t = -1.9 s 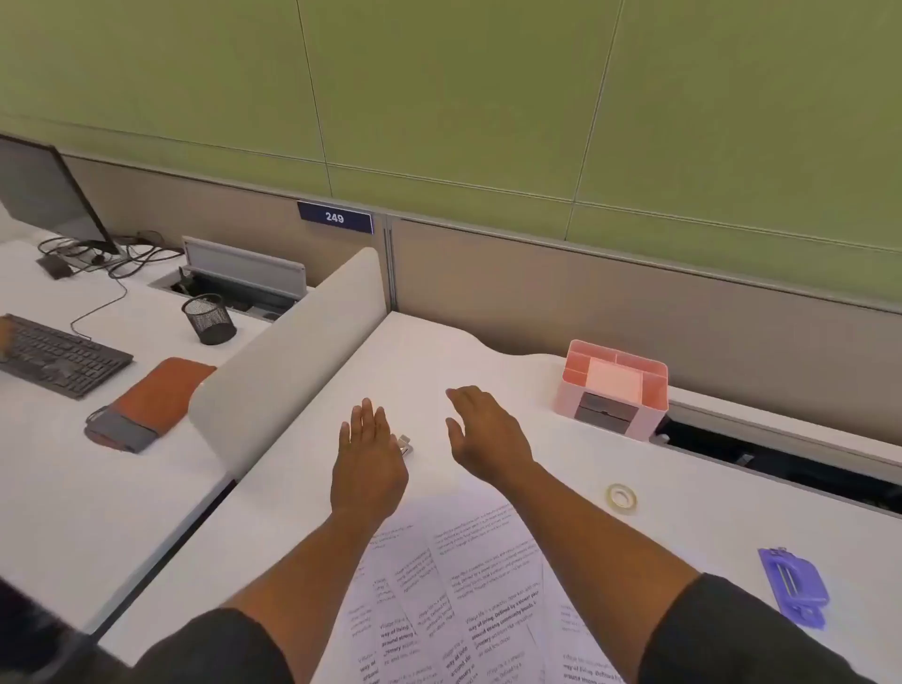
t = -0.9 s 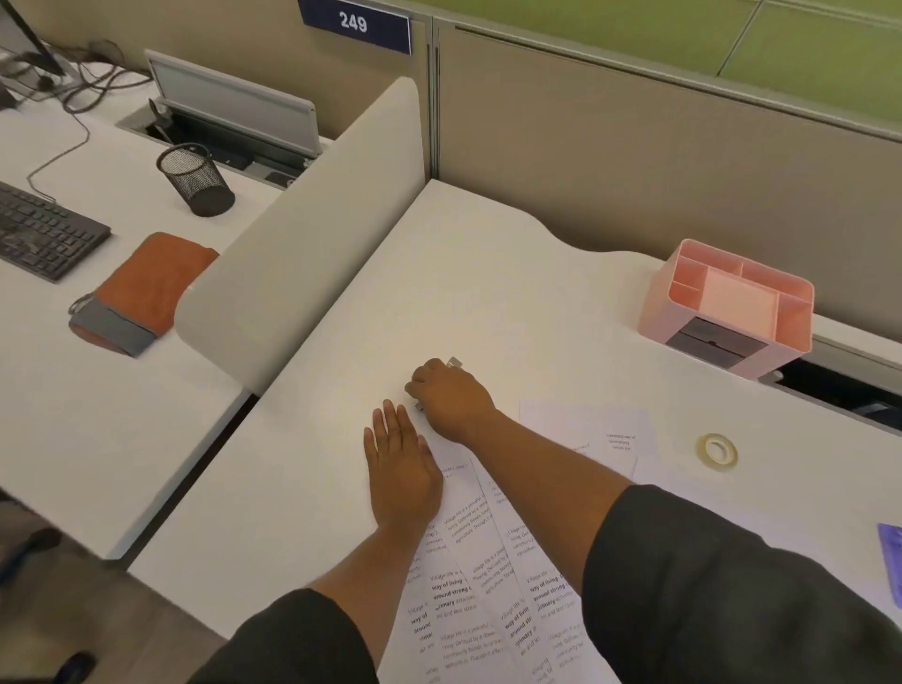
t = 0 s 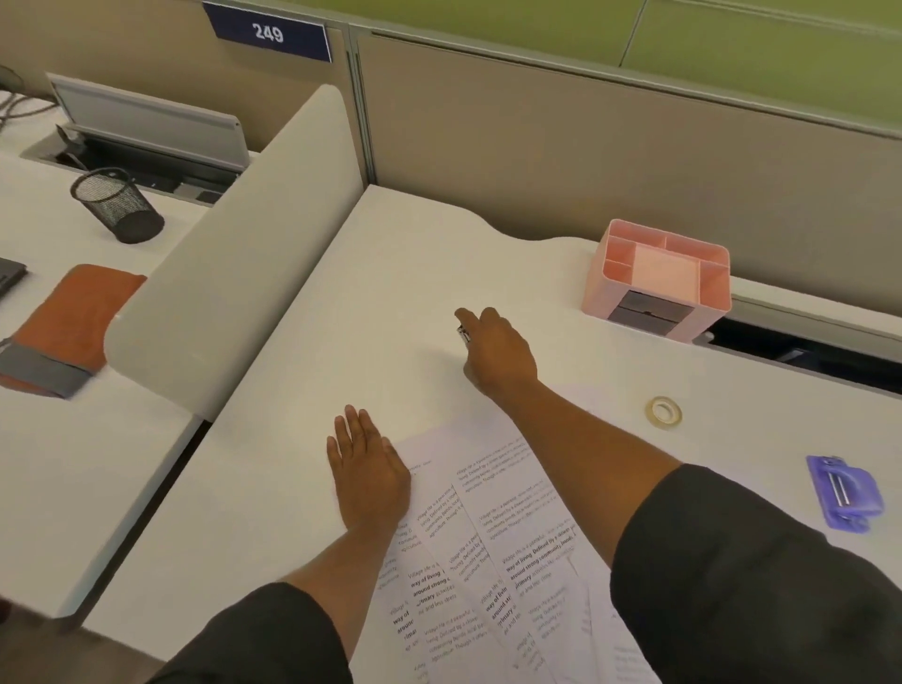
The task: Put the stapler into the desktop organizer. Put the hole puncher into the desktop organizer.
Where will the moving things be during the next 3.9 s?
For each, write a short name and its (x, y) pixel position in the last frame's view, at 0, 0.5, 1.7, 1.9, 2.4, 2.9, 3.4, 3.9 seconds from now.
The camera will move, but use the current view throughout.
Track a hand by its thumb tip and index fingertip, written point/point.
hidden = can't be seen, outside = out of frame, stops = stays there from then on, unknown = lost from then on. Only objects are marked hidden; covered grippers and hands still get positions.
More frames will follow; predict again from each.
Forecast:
small silver stapler: (465, 333) (589, 311) (640, 263) (634, 271) (623, 277) stops
purple hole puncher: (844, 492) (844, 492) (844, 492) (844, 492) (844, 492) (844, 492) (844, 492) (821, 474)
left hand: (379, 441)/(356, 415) (446, 414)/(426, 386) (576, 368)/(563, 341) (576, 367)/(563, 342) (577, 368)/(563, 341) (592, 377)/(579, 351) (618, 398)/(605, 370) (615, 400)/(602, 370)
right hand: (480, 347)/(464, 319) (602, 301)/(598, 282) (646, 259)/(652, 251) (634, 263)/(638, 258) (655, 280)/(653, 282) (763, 387)/(769, 388) (832, 484)/(872, 499) (832, 499)/(850, 512)

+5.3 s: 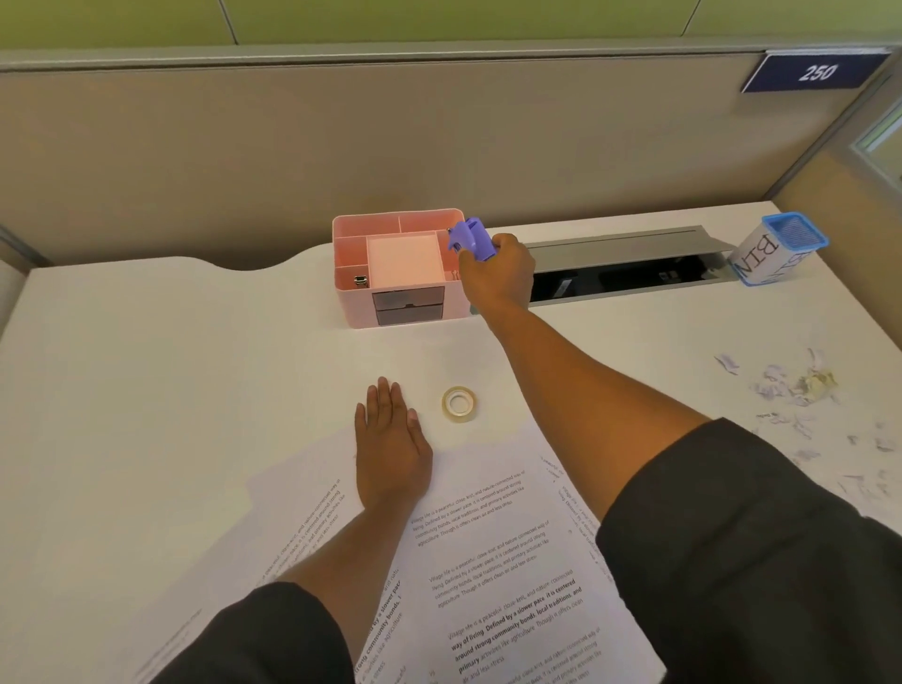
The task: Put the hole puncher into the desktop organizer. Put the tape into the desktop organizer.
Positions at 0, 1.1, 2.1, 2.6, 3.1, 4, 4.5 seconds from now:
purple hole puncher: (472, 238) hidden (461, 264) stops
roll of clear tape: (459, 403) (459, 403) (459, 403) (455, 400) (423, 321) (407, 264) (411, 265)
right hand: (460, 246)/(479, 250) (450, 259)/(464, 243) (444, 356)/(465, 351) (434, 417)/(451, 380) (405, 331)/(425, 300) (390, 263)/(414, 243) (416, 297)/(439, 279)

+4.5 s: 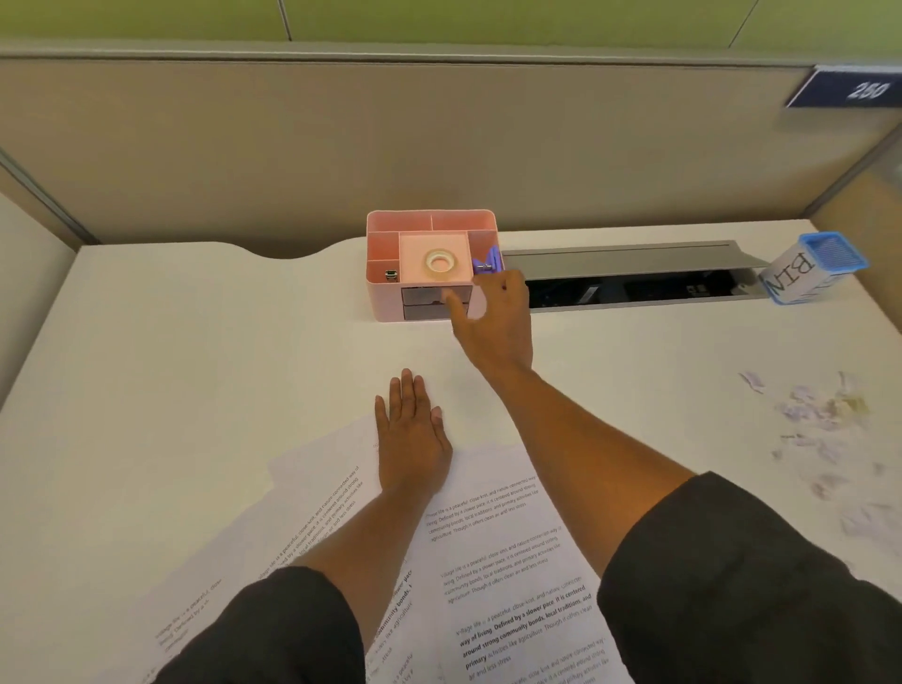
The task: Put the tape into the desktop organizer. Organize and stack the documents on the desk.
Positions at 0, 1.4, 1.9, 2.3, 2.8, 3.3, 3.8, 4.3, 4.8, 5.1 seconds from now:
stack of printed documents: (510, 571) (525, 622) (547, 638) (548, 615) (532, 613) (521, 601) (520, 583) (534, 568) (542, 574) (551, 568)
left hand: (431, 407)/(412, 375) (467, 617)/(414, 581) (485, 625)/(460, 592) (475, 622)/(456, 596) (455, 623)/(432, 603) (450, 621)/(438, 610) (444, 597)/(421, 591) (465, 569)/(449, 557) (461, 553)/(441, 535) (481, 548)/(462, 542)
right hand: (446, 294)/(468, 277) (580, 598)/(597, 545) (596, 595)/(602, 551) (671, 581)/(698, 553) (673, 568)/(693, 540) (677, 529)/(703, 522) (650, 513)/(641, 476) (624, 508)/(602, 481) (592, 481)/(588, 469) (586, 503)/(585, 482)

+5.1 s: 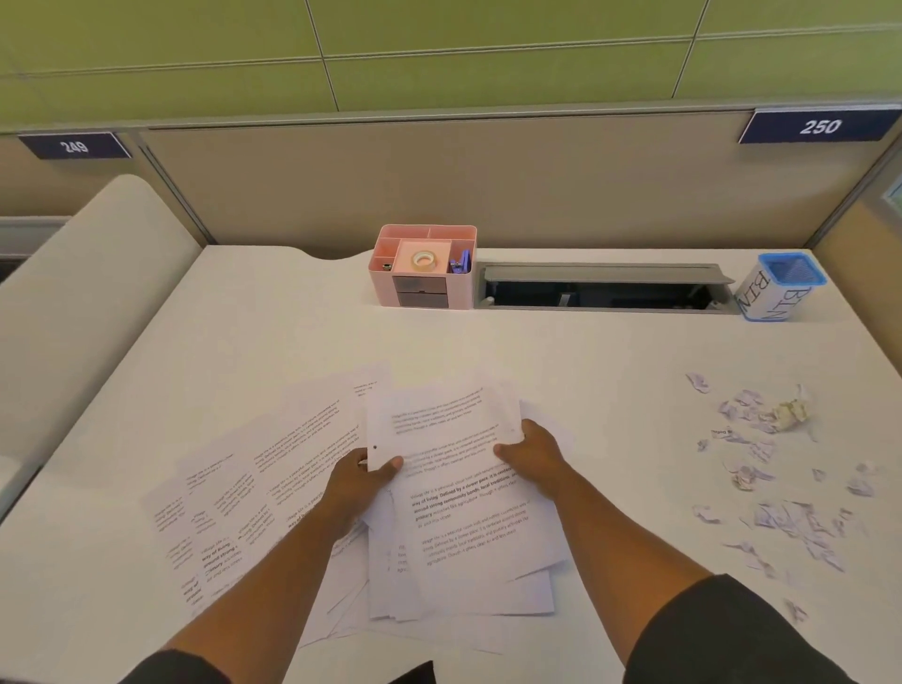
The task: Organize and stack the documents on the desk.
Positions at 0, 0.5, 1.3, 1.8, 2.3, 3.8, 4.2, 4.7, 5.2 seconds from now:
stack of printed documents: (458, 491) (476, 476) (468, 471) (447, 453) (446, 363) (410, 441) (419, 439) (421, 442) (393, 465)
left hand: (400, 458)/(391, 455) (391, 466)/(389, 467) (368, 458)/(376, 468) (414, 442)/(409, 430) (408, 377)/(409, 355) (360, 440)/(357, 426) (373, 447)/(367, 427) (373, 440)/(370, 424) (315, 457)/(310, 451)
right hand: (497, 447)/(507, 436) (542, 445)/(550, 444) (522, 445)/(530, 433) (491, 433)/(494, 419) (509, 369)/(513, 352) (466, 460)/(481, 443) (475, 469)/(487, 452) (490, 467)/(490, 462) (461, 460)/(452, 445)

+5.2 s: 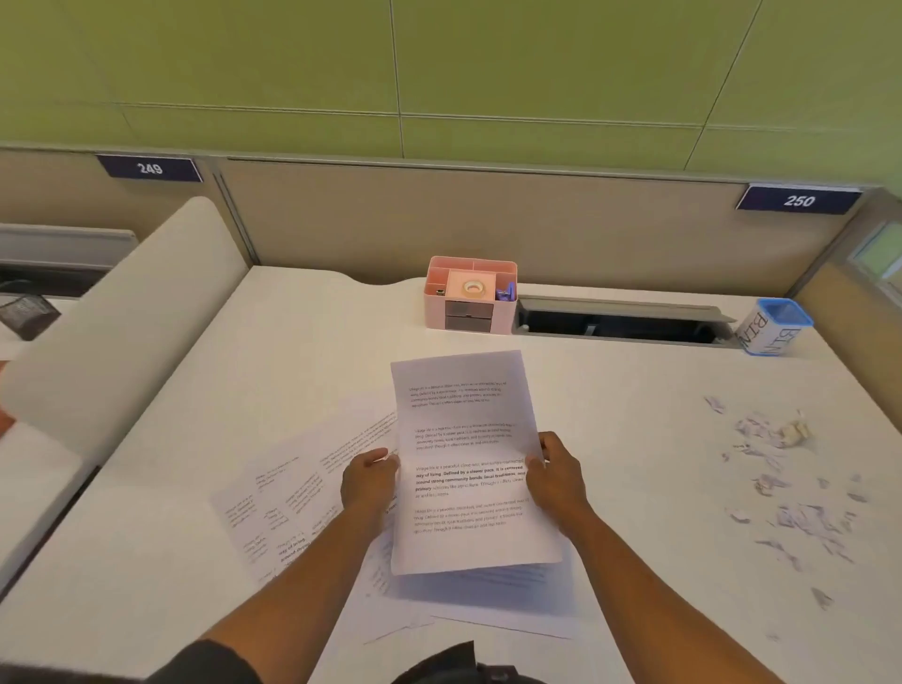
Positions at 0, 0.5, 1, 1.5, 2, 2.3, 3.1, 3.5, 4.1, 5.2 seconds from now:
stack of printed documents: (469, 463) (445, 455) (466, 454) (485, 453) (497, 449) (514, 453) (466, 435) (473, 357) (485, 382) (553, 437)
printed paper sheets: (364, 444) (364, 444) (372, 465) (380, 444) (427, 376) (476, 406) hidden hidden hidden hidden
left hand: (391, 456)/(383, 452) (371, 493)/(304, 533) (370, 494)/(333, 495) (358, 444)/(349, 441) (433, 370)/(436, 360) (446, 391)/(445, 381) (442, 417)/(431, 408) (444, 370)/(430, 353) (439, 420)/(405, 401) (454, 484)/(452, 479)
right hand: (533, 458)/(524, 444) (504, 445)/(495, 432) (521, 448)/(514, 436) (543, 454)/(536, 439) (540, 449)/(532, 434) (524, 436)/(518, 434) (523, 397)/(506, 411) (513, 372)/(521, 360) (540, 379)/(540, 370) (612, 457)/(613, 439)

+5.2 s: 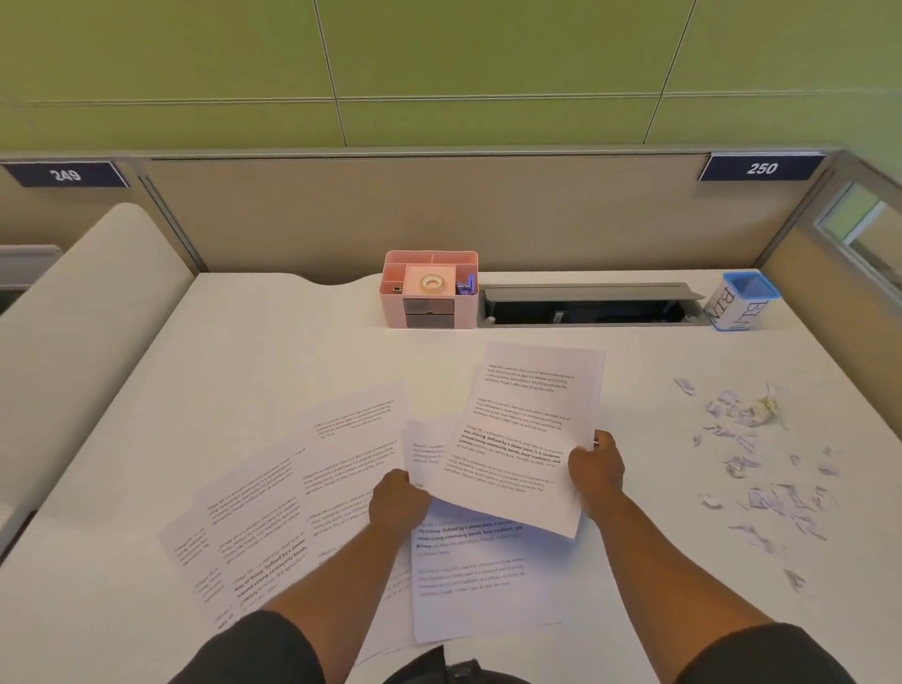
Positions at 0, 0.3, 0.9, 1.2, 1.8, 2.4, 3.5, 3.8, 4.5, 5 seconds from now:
stack of printed documents: (521, 437) (502, 441) (476, 447) (479, 451) (481, 454) (474, 446) (511, 379) (507, 381) (432, 443) (388, 475)
printed paper sheets: (355, 472) (355, 472) (355, 472) (320, 526) (315, 444) (451, 456) hidden hidden hidden hidden
left hand: (420, 496)/(418, 490) (358, 487)/(346, 489) (364, 507)/(286, 515) (355, 498)/(326, 502) (354, 379)/(372, 379) (429, 412)/(417, 401) (477, 371)/(457, 348) (464, 379)/(454, 365) (352, 437)/(345, 429) (261, 538)/(187, 601)
right hand: (581, 454)/(583, 435) (561, 454)/(560, 433) (539, 454)/(536, 433) (542, 457)/(540, 434) (542, 457)/(538, 436) (527, 447)/(529, 435) (561, 387)/(573, 377) (559, 403)/(561, 396) (489, 429)/(481, 413) (445, 456)/(436, 439)

